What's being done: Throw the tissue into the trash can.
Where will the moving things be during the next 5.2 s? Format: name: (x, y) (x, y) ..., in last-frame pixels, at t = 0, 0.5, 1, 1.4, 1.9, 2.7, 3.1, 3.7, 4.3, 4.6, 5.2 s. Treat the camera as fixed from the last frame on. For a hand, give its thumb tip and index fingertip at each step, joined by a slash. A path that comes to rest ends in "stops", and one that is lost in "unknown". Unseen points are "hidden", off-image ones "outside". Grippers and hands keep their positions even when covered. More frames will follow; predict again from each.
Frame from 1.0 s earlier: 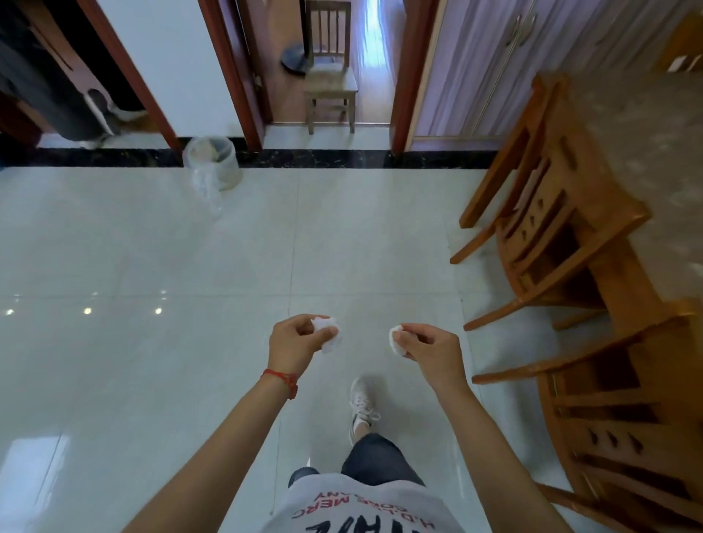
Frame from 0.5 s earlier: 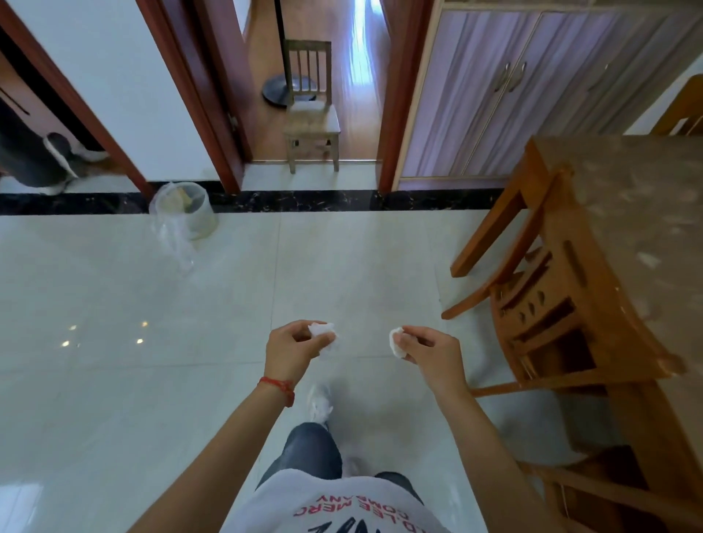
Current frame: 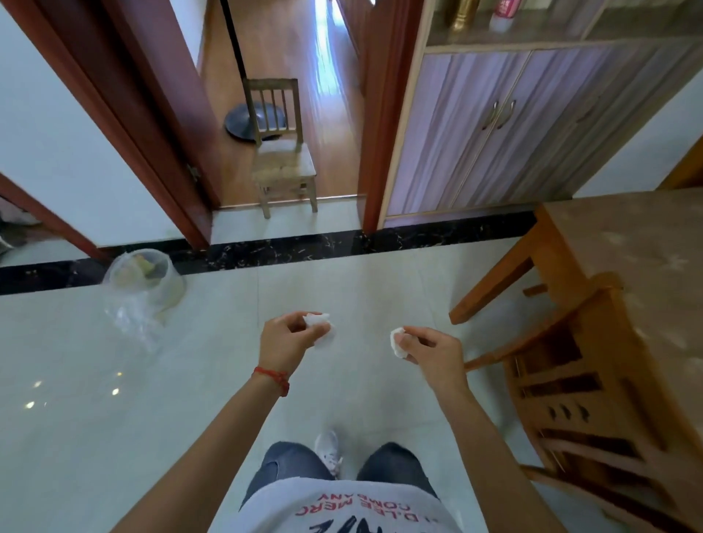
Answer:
crumpled white tissue: (320, 326) (352, 200) (377, 127) (401, 99) (452, 115) (574, 101) (631, 84) outside outside outside outside
small white tissue wad: (398, 342) (405, 217) (415, 152) (429, 123) (465, 146) (593, 126) (644, 112) outside outside outside outside
left hand: (328, 324)/(327, 318) (359, 200)/(359, 191) (383, 128)/(383, 121) (406, 102)/(406, 92) (455, 115)/(459, 115) (576, 105)/(584, 97) (640, 83)/(635, 89) outside outside outside outside
right hand: (398, 334)/(400, 327) (406, 209)/(407, 208) (416, 148)/(415, 146) (428, 123)/(427, 118) (468, 140)/(465, 150) (595, 125)/(598, 122) (648, 107)/(647, 111) outside outside outside outside

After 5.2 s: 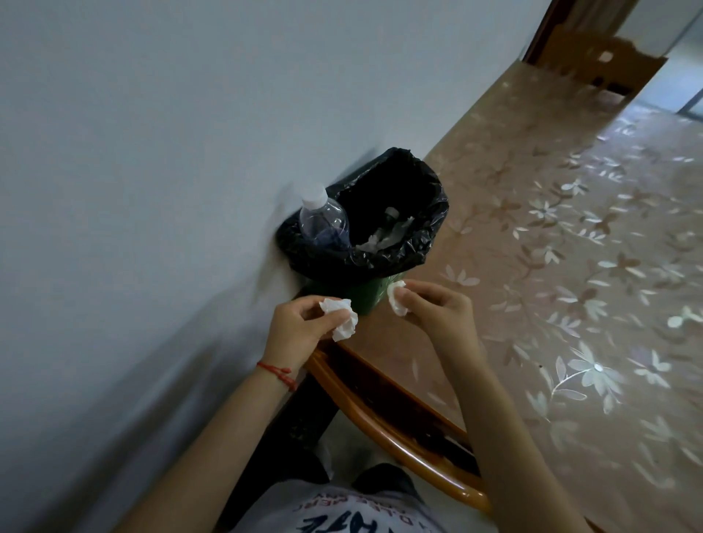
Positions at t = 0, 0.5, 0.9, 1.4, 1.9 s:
crumpled white tissue: (341, 318) (349, 302) (361, 302) (390, 279) (391, 211)
small white tissue wad: (397, 297) (396, 214) hidden hidden hidden
left hand: (348, 311)/(345, 298) (356, 296)/(354, 283) (369, 295)/(367, 284) (396, 273)/(400, 262) (401, 204)/(393, 198)
right hand: (396, 289)/(395, 284) (395, 207)/(398, 200) (414, 230)/(425, 213) (432, 318)/(447, 299) (427, 326)/(442, 305)

